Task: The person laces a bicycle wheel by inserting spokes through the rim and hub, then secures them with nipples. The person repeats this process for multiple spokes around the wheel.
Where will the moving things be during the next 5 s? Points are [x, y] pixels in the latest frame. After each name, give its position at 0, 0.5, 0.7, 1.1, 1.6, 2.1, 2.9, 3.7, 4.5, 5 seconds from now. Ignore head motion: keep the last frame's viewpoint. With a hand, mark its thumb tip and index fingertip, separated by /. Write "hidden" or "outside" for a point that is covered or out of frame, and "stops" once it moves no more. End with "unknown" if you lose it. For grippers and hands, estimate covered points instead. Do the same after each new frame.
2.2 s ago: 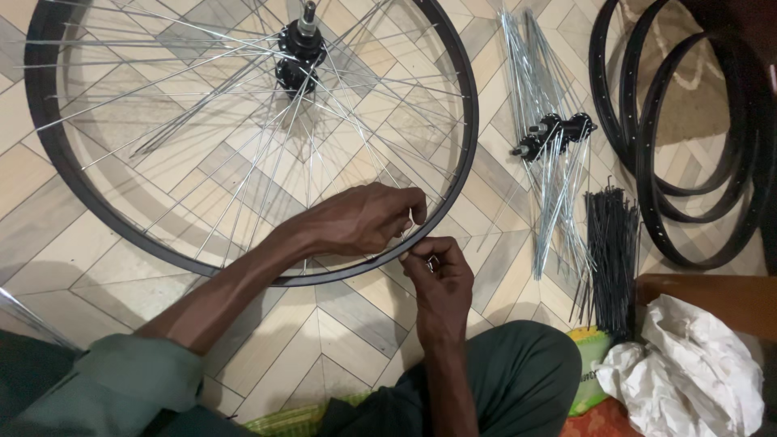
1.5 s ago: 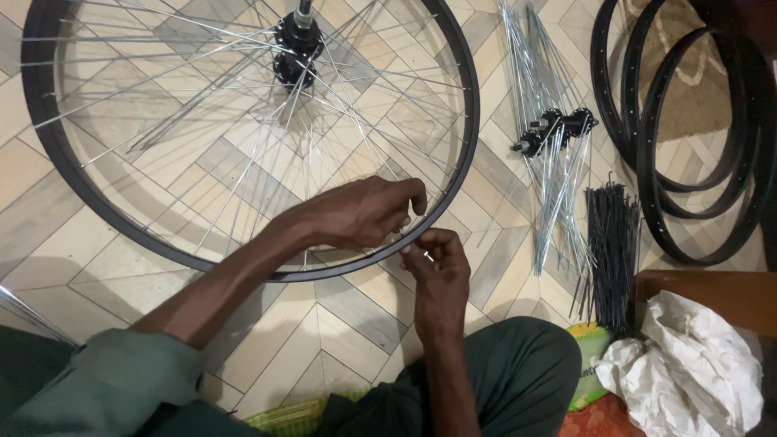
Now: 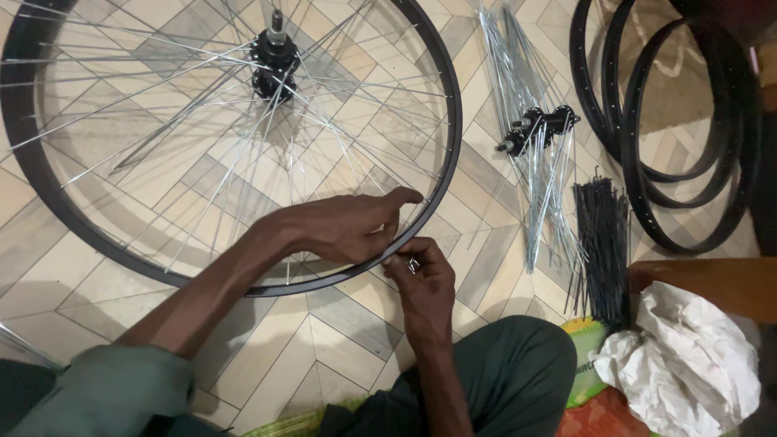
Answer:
black bicycle wheel with silver spokes: [237, 97] [239, 91] [240, 94] [249, 102] [261, 98] [270, 103] [264, 114] [267, 111] [262, 111] [242, 110]
left hand: [387, 243]/[415, 195] [388, 230]/[408, 204] [384, 235]/[415, 200] [379, 242]/[406, 199] [311, 118]/[287, 66] [249, 83]/[253, 60] [314, 121]/[268, 112] [320, 124]/[315, 120] [373, 192]/[327, 159] [401, 239]/[399, 234]
right hand: [388, 258]/[394, 251] [389, 256]/[394, 249] [387, 255]/[392, 249] [396, 254]/[398, 250] [376, 261]/[378, 261] [377, 255]/[382, 276] [404, 234]/[409, 249] [411, 235]/[418, 247] [421, 234]/[426, 241] [426, 233]/[424, 233]

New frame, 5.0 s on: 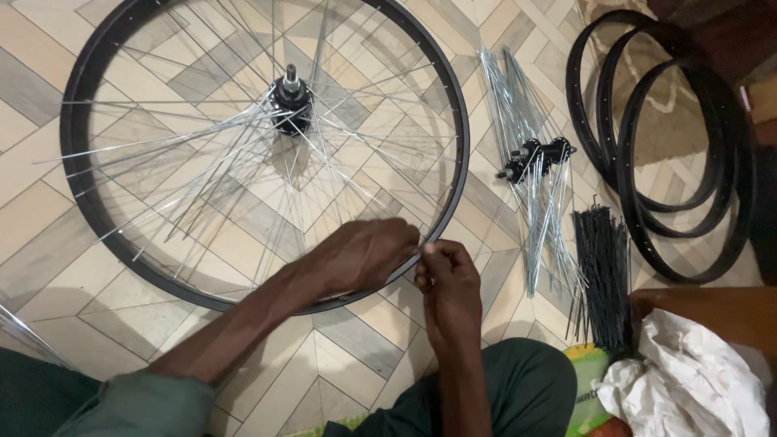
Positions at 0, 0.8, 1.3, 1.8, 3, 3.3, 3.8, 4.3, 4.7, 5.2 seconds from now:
black bicycle wheel with silver spokes: [267, 136] [266, 136] [266, 137] [264, 134] [266, 139] [264, 140] [266, 138] [270, 141] [260, 125] [253, 122]
handful of small silver spoke nipples: hidden hidden hidden [442, 282] [426, 278] [425, 281] [428, 279] [429, 280] [441, 260] [436, 270]
left hand: [406, 252]/[405, 248] [400, 243]/[411, 243] [406, 246]/[410, 244] [402, 250]/[407, 242] [406, 254]/[422, 223] [399, 259]/[427, 222] [404, 257]/[417, 229] [408, 259]/[429, 227] [416, 270]/[419, 246] [404, 247]/[391, 251]
right hand: [429, 247]/[427, 248] [438, 272]/[432, 264] [426, 274]/[428, 263] [417, 270]/[423, 268] [406, 274]/[414, 264] [405, 276]/[413, 267] [405, 276]/[411, 267] [406, 277]/[412, 270] [424, 248]/[426, 244] [445, 252]/[443, 246]

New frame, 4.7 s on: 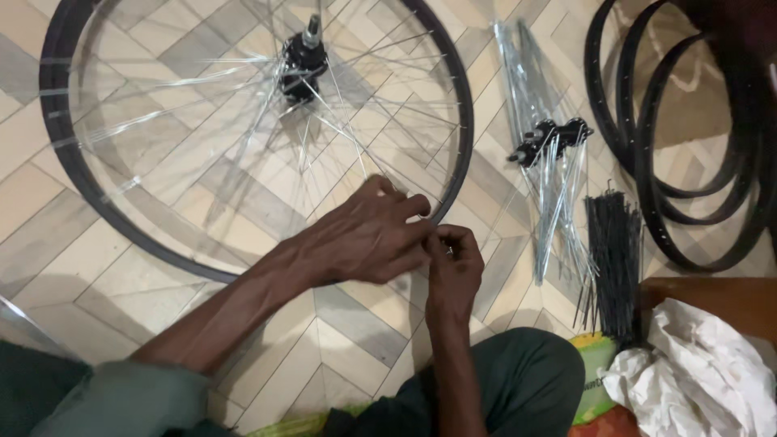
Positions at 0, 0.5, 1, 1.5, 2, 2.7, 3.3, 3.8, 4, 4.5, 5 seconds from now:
black bicycle wheel with silver spokes: [261, 97] [254, 93] [263, 103] [263, 102] [293, 112] [287, 102] [269, 91] [270, 91] [270, 94] [286, 100] [301, 110]
handful of small silver spoke nipples: [449, 249] [444, 259] [438, 270] [432, 281] [433, 277] [428, 276] [421, 276] [421, 273] [419, 271] hidden hidden
left hand: [422, 258]/[427, 233] [411, 234]/[397, 237] [404, 236]/[417, 227] [403, 240]/[416, 228] [409, 246]/[413, 233] [404, 242]/[442, 205] [405, 239]/[432, 202] [404, 232]/[420, 206] [395, 238]/[431, 203] [401, 242]/[429, 204] [280, 75]/[290, 56]
right hand: [432, 235]/[435, 231] [453, 240]/[452, 234] [424, 256]/[427, 247] [406, 265]/[412, 264] [403, 261]/[413, 261] [399, 262]/[410, 254] [394, 263]/[405, 256] [394, 260]/[404, 257] [395, 260]/[403, 256] [403, 260]/[411, 256] [392, 248]/[412, 243]

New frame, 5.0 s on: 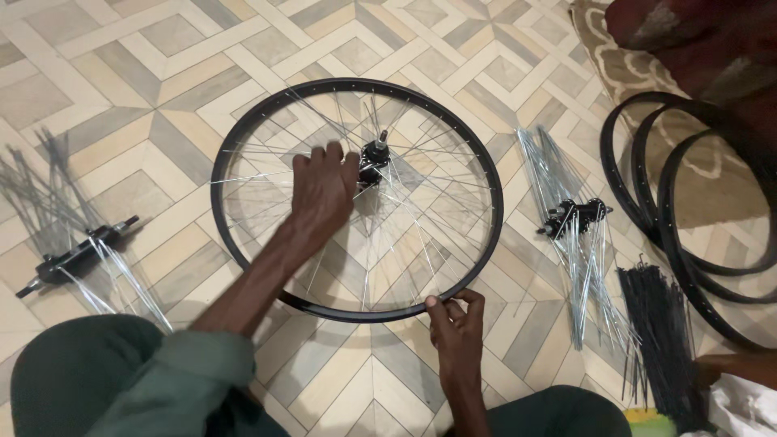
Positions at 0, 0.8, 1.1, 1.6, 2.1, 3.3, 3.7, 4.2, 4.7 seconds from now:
black bicycle wheel with silver spokes: [357, 198] [382, 212] [379, 212] [361, 213] [357, 214] [339, 212] stops
left hand: [343, 177]/[350, 164] [362, 205]/[355, 175] [346, 183]/[346, 183] [361, 200]/[374, 203] [362, 202]/[389, 224] [463, 290]/[461, 289] [461, 293]/[467, 292] [460, 293]/[467, 286] [457, 298]/[472, 282]
right hand: [430, 298]/[447, 295] [488, 292]/[503, 283] [484, 294]/[499, 286] [492, 272]/[494, 264] [492, 269]/[494, 260] [490, 299]/[490, 282] [494, 320]/[492, 308] [470, 320]/[477, 315] [472, 316]/[481, 306]

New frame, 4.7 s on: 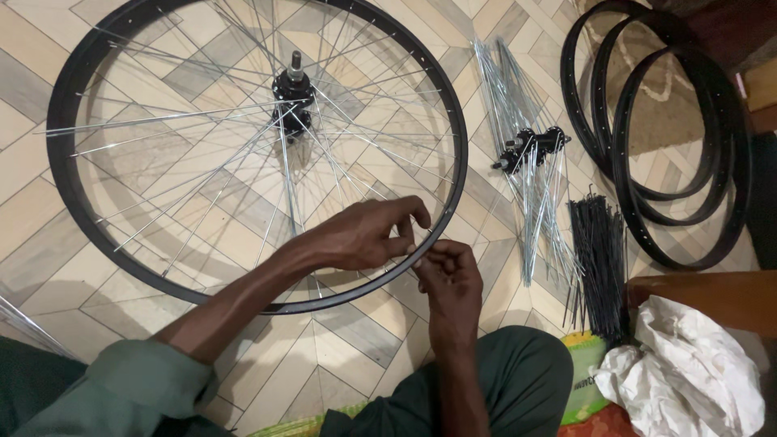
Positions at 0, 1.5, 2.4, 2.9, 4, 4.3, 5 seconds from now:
black bicycle wheel with silver spokes: [260, 143] [258, 142] [246, 132] [231, 145] stops
left hand: [405, 244]/[421, 225] [414, 246]/[426, 215] [411, 246]/[396, 235] [395, 224]/[405, 229] [398, 222]/[408, 223] stops
right hand: [420, 261]/[430, 251] [413, 264]/[417, 255] [449, 265]/[431, 256] [434, 257]/[424, 246] [416, 248]/[419, 244] [412, 250]/[417, 245] [412, 245]/[430, 233]

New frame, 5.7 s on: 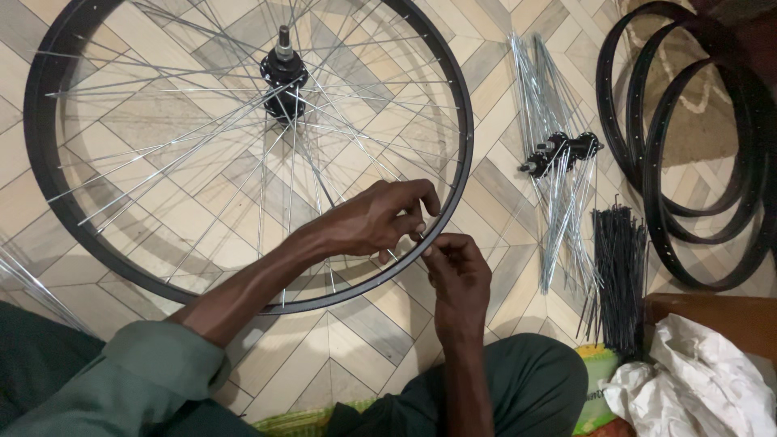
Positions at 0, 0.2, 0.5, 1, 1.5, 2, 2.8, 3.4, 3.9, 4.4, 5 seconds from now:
black bicycle wheel with silver spokes: [251, 130] [250, 130] [257, 136] [258, 134] [262, 132] [260, 130] [265, 125] [308, 137] stops
left hand: [417, 221]/[425, 215] [422, 223]/[429, 216] [423, 234]/[442, 209] [425, 228]/[437, 194] [431, 232]/[450, 183] [427, 233]/[443, 186] [357, 154]/[371, 100] [344, 138]/[345, 138] [264, 156]/[235, 98] [263, 139]/[261, 81] [287, 148]/[287, 122]
right hand: [427, 247]/[432, 246] [423, 243]/[426, 243] [428, 255]/[434, 246] [430, 256]/[433, 247] [431, 254]/[435, 247] [430, 254]/[434, 247] [447, 243]/[432, 249] [451, 245]/[464, 238] [462, 236]/[469, 230] stops

